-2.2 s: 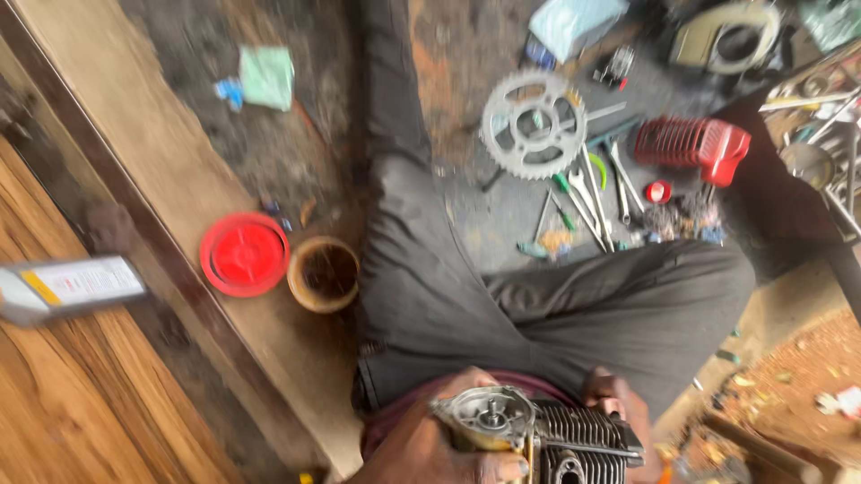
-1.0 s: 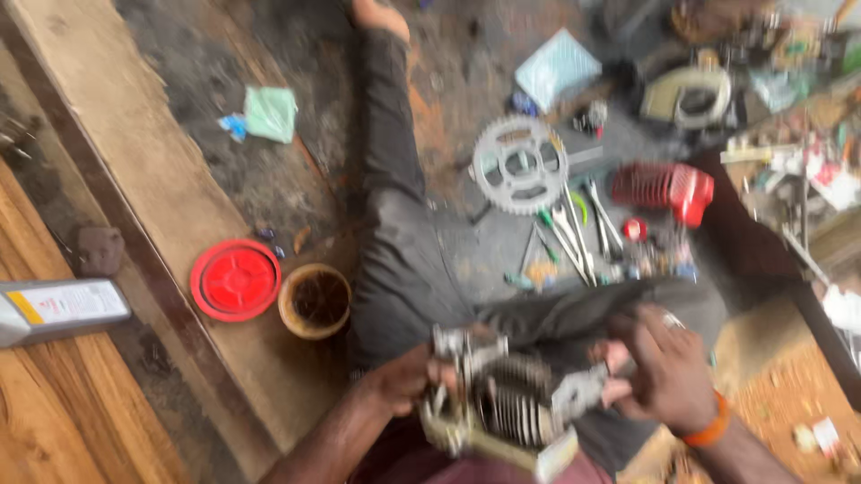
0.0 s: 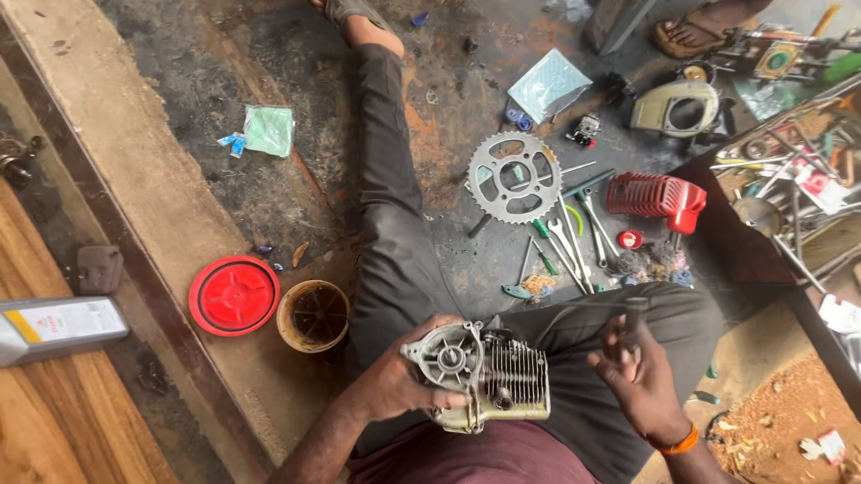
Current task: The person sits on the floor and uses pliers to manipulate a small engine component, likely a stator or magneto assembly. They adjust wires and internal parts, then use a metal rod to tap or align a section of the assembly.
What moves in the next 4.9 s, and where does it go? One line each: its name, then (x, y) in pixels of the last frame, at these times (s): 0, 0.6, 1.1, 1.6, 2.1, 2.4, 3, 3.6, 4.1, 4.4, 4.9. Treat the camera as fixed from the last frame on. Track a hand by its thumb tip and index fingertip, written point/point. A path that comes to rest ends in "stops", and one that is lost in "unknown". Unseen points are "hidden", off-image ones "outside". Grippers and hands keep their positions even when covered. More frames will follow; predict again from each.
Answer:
small finned engine block: (478, 376) (468, 406) (457, 404) (485, 379) (500, 356) (499, 355) (499, 354) (489, 350) (473, 350) (460, 352) (467, 375)
pink-handled pliers: (630, 342) (563, 386) (542, 425) (591, 376) (605, 374) (605, 373) (604, 373) (607, 369) (575, 369) (553, 372) (559, 412)
thin dark metal rod: hidden (520, 364) (526, 366) (532, 368) (537, 361) (537, 362) (538, 360) (530, 356) (509, 353) (492, 356) hidden
left hand: (456, 408)/(469, 338) (441, 388)/(457, 365) (453, 382)/(458, 345) (465, 420)/(484, 326) (498, 412)/(497, 320) (497, 415)/(496, 322) (497, 409)/(496, 318) (494, 405)/(487, 317) (478, 396)/(464, 323) (477, 398)/(436, 315) (486, 429)/(428, 342)
right hand: (592, 365)/(606, 340) (535, 420)/(543, 401) (535, 430)/(512, 380) (579, 393)/(583, 354) (590, 395)/(592, 351) (594, 397)/(594, 351) (590, 402)/(587, 355) (604, 394)/(600, 343) (578, 396)/(584, 366) (558, 408)/(550, 361) (565, 444)/(558, 408)

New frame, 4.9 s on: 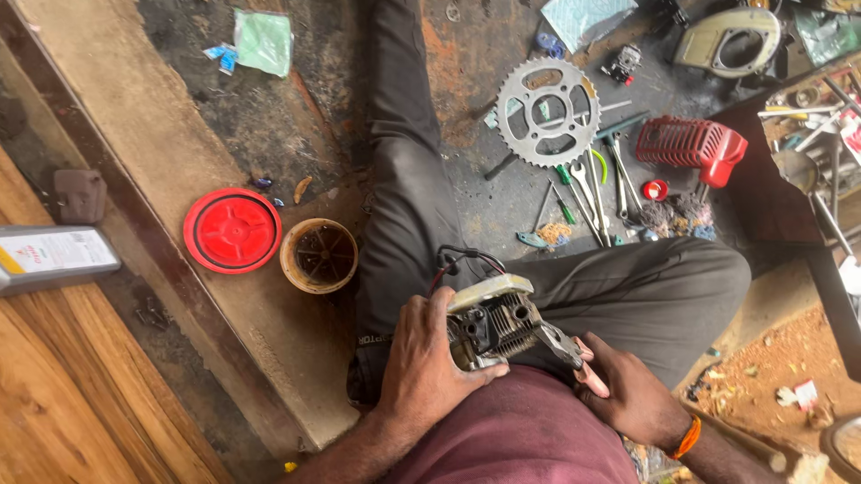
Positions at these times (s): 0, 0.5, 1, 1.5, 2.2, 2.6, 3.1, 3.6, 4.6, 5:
small finned engine block: (490, 323) (495, 325) (497, 321) (497, 312) (482, 312) (493, 318) (472, 334) (473, 356) stops
pink-handled pliers: (576, 360) (584, 370) (590, 372) (585, 362) (581, 355) (587, 362) (565, 361) (565, 392) (568, 369) (575, 368)
left hand: (506, 375)/(449, 287) (511, 375)/(447, 291) (515, 367)/(452, 294) (512, 351)/(453, 286) (466, 283)/(469, 287) (493, 313)/(500, 294) (476, 372)/(470, 297) (478, 395)/(469, 319) (478, 391)/(459, 311) (480, 393)/(472, 322)
right hand: (580, 392)/(575, 357) (580, 408)/(573, 353) (588, 422)/(587, 379) (589, 419)/(602, 426) (588, 414)/(598, 345) (596, 413)/(604, 356) (577, 382)/(590, 346) (572, 408)/(590, 373) (583, 390)/(595, 348) (588, 396)/(601, 355)

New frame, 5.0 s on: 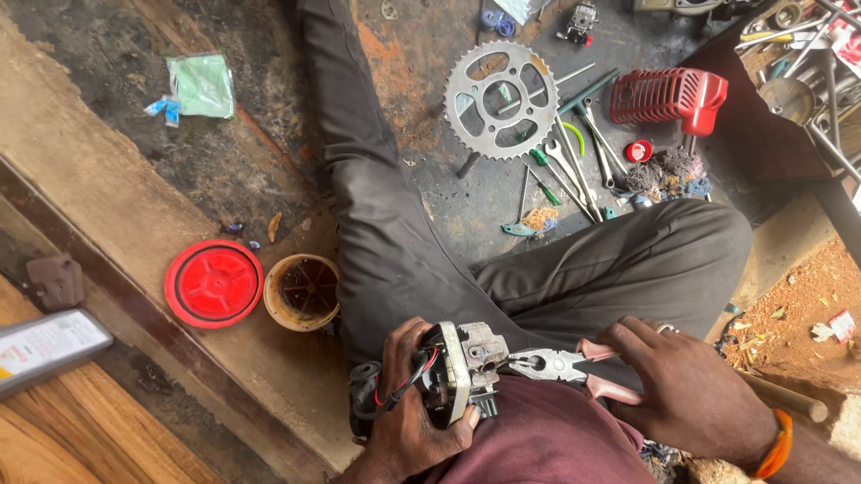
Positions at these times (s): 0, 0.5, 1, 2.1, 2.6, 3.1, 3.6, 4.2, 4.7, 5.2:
small finned engine block: (457, 372) (467, 375) (474, 372) (458, 334) (450, 333) (430, 329) (414, 308) (441, 311) (438, 334) (440, 332)
pink-handled pliers: (573, 367) (581, 376) (587, 381) (569, 354) (560, 316) (595, 278) (605, 275) (617, 317) (539, 333) (527, 338)
thin dark metal rod: hidden hidden hidden hidden hidden hidden (534, 242) (502, 288) (468, 335) (468, 334)
left hand: (474, 416)/(454, 343) (487, 410)/(442, 333) (493, 405)/(443, 328) (478, 370)/(443, 297) (461, 331)/(456, 294) (395, 296)/(447, 283) (361, 258)/(436, 246) (463, 354)/(419, 265) (465, 366)/(406, 290) (467, 364)/(413, 289)
right hand: (591, 395)/(599, 348) (593, 399)/(600, 357) (593, 404)/(612, 374) (590, 412)/(597, 364) (581, 373)/(590, 338) (596, 341)/(595, 292) (607, 340)/(616, 320) (608, 360)/(620, 317) (546, 356)/(558, 311) (532, 361)/(547, 313)

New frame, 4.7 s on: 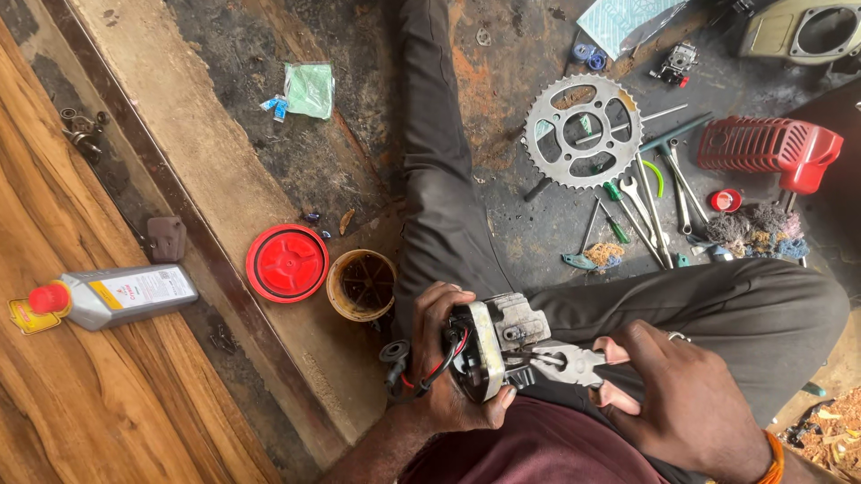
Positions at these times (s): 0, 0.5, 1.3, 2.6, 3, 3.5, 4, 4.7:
small finned engine block: (491, 346) (493, 344) (490, 344) (512, 350) (518, 359) (511, 349) (519, 345) (530, 341)
pink-handled pliers: (592, 368) (579, 370) (590, 363) (598, 365) (605, 380) (595, 378) (601, 383) (605, 386)
left hand: (513, 382)/(468, 297) (515, 381)/(474, 298) (507, 383)/(468, 293) (531, 387)/(492, 308) (539, 386)/(497, 315) (538, 378)/(486, 308) (545, 374)/(488, 308) (554, 369)/(496, 306)
right hand: (596, 393)/(616, 349) (581, 395)/(605, 348) (606, 389)/(629, 335) (611, 388)/(615, 343) (614, 406)/(624, 371) (604, 415)/(607, 375) (603, 428)/(605, 380) (599, 437)/(608, 401)

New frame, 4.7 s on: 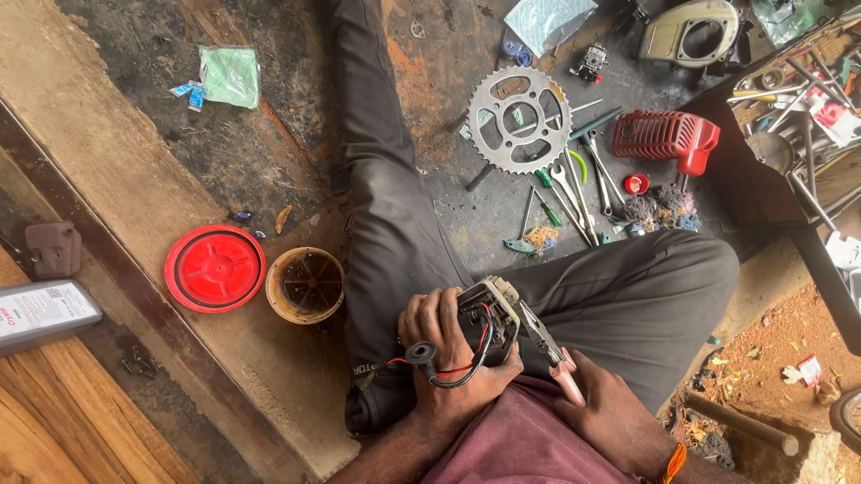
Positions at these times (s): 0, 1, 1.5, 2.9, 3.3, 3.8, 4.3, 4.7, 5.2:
small finned engine block: (487, 320) (485, 297) (501, 294) (483, 306) (481, 308) (477, 307) (477, 310) (454, 296) (459, 282)
pink-handled pliers: (554, 355) (546, 325) (567, 319) (556, 294) (551, 299) (551, 306) (605, 233) (630, 215) (608, 204)
left hand: (510, 344)/(454, 288) (512, 318)/(450, 266) (521, 318)/(473, 260) (512, 332)/(466, 272) (506, 334)/(468, 281) (501, 330)/(465, 280) (483, 319)/(458, 273) (420, 267)/(454, 259) (411, 241)/(461, 233)
right hand: (554, 402)/(558, 368) (548, 383)/(558, 352) (568, 369)/(574, 323) (563, 306)/(583, 280) (549, 303)/(573, 288) (549, 308)/(574, 297) (597, 238)/(613, 237) (602, 194)/(619, 197) (561, 254)/(543, 240)

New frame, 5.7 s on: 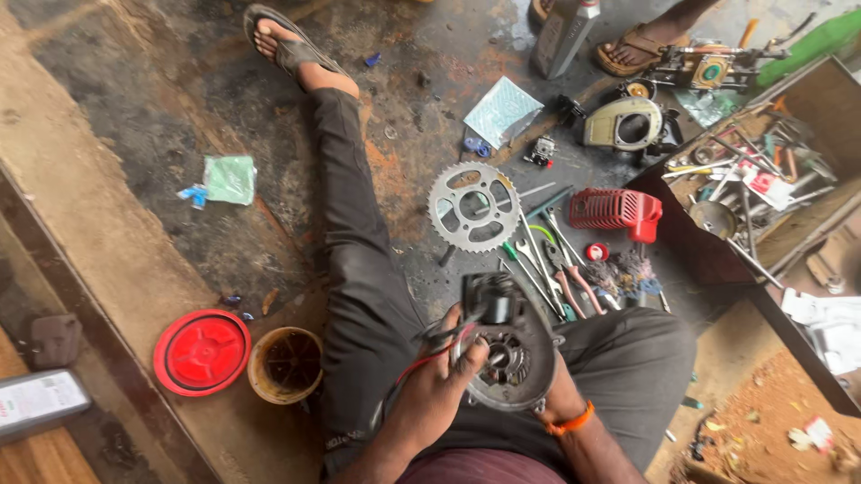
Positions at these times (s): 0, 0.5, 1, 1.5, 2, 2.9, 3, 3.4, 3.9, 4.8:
small finned engine block: (506, 343) (529, 365) (519, 344) (512, 354) (485, 379) (473, 338) (470, 337) (476, 345) (482, 360) (468, 206)
left hand: (480, 346)/(466, 309) (382, 346)/(349, 315) (440, 342)/(444, 310) (477, 357)/(459, 308) (470, 392)/(475, 330) (438, 361)/(446, 281) (449, 377)/(444, 290) (478, 400)/(439, 301) (474, 417)/(446, 314) (389, 330)/(329, 307)
right hand: (512, 344)/(497, 315) (530, 348)/(506, 334) (534, 352)/(532, 320) (527, 384)/(549, 319) (504, 425)/(528, 344) (506, 385)/(513, 309) (507, 380)/(511, 311) (494, 381)/(530, 341) (502, 402)/(542, 353) (491, 244)/(517, 177)

